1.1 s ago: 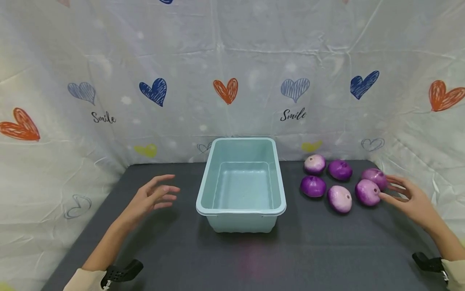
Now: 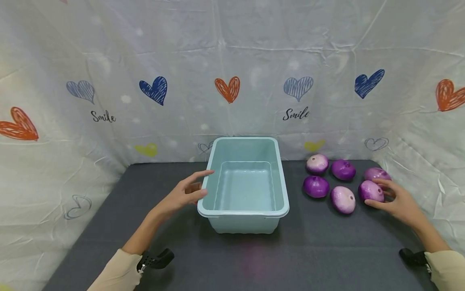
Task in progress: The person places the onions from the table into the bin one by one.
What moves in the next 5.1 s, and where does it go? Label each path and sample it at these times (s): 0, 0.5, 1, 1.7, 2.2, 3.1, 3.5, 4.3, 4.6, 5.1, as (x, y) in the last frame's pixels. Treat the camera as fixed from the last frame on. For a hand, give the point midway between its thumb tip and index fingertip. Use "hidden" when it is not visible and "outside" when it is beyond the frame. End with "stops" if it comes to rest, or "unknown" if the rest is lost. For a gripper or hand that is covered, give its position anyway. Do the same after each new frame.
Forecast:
purple onion: (371, 192) (372, 188) (365, 176) (339, 166) (326, 161) (293, 152) (277, 152) (257, 181) stops
right hand: (351, 189) (353, 185) (346, 174) (324, 164) (312, 159) (280, 150) (262, 151) (277, 149) (294, 149) (319, 155)

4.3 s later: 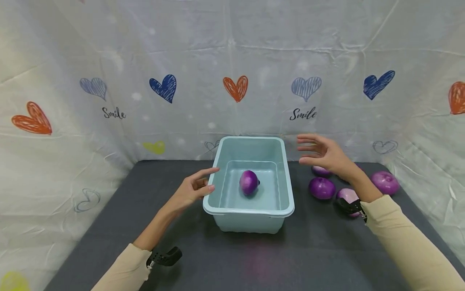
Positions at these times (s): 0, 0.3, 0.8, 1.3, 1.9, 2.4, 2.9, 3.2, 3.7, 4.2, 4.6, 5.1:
purple onion: (384, 183) (384, 183) (384, 183) (384, 183) (384, 183) (384, 183) (384, 183) (384, 180) (385, 181) (385, 179) (385, 178) (377, 174)
right hand: (283, 149) (300, 149) (326, 155) (352, 165) (371, 172) (369, 177) (360, 176) (360, 178) (363, 178) (364, 176) (365, 175) (359, 171)

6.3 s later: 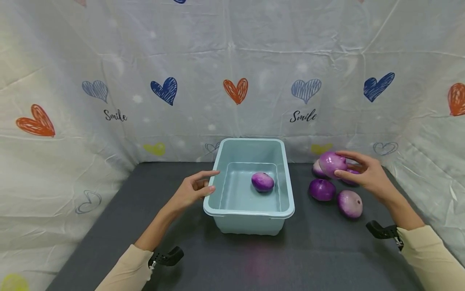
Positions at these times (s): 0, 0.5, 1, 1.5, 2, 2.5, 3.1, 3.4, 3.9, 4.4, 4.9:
purple onion: (333, 164) (309, 160) (291, 158) (275, 160) (262, 168) (239, 208) stops
right hand: (319, 162) (297, 158) (279, 156) (263, 159) (255, 159) (285, 155) (320, 159) (334, 163) (342, 168) (334, 171) (329, 173)

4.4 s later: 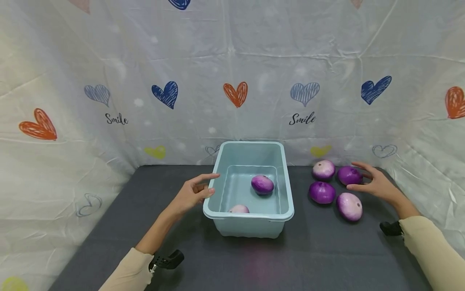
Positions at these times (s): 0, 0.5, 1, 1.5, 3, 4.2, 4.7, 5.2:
purple onion: (349, 176) (349, 176) (350, 177) (352, 179) (339, 169) (291, 159) (273, 162) (258, 202)
right hand: (334, 173) (329, 175) (330, 175) (333, 176) (326, 169) (279, 159) (262, 162) (272, 159)

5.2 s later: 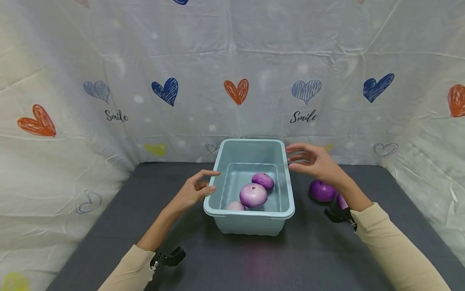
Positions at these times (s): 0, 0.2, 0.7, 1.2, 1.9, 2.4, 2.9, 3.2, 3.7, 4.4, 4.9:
pale purple onion: (343, 202) (343, 202) (343, 202) (343, 202) (343, 202) (351, 204) (351, 197) (348, 191) (340, 181) (326, 170) (311, 163)
right hand: (273, 158) (284, 160) (310, 167) (328, 175) (332, 196) (330, 200) (332, 192) (329, 187) (323, 176) (310, 165) (297, 158)

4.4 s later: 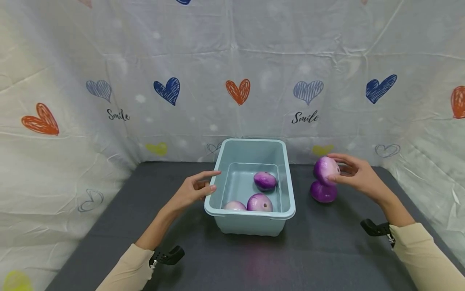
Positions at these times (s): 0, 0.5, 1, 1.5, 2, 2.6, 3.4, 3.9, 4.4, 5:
pale purple onion: (327, 171) (313, 164) (293, 160) (275, 158) (237, 195) stops
right hand: (312, 166) (298, 159) (279, 155) (261, 154) (260, 154) (280, 156) (311, 175) (311, 185) (307, 188) (312, 184)

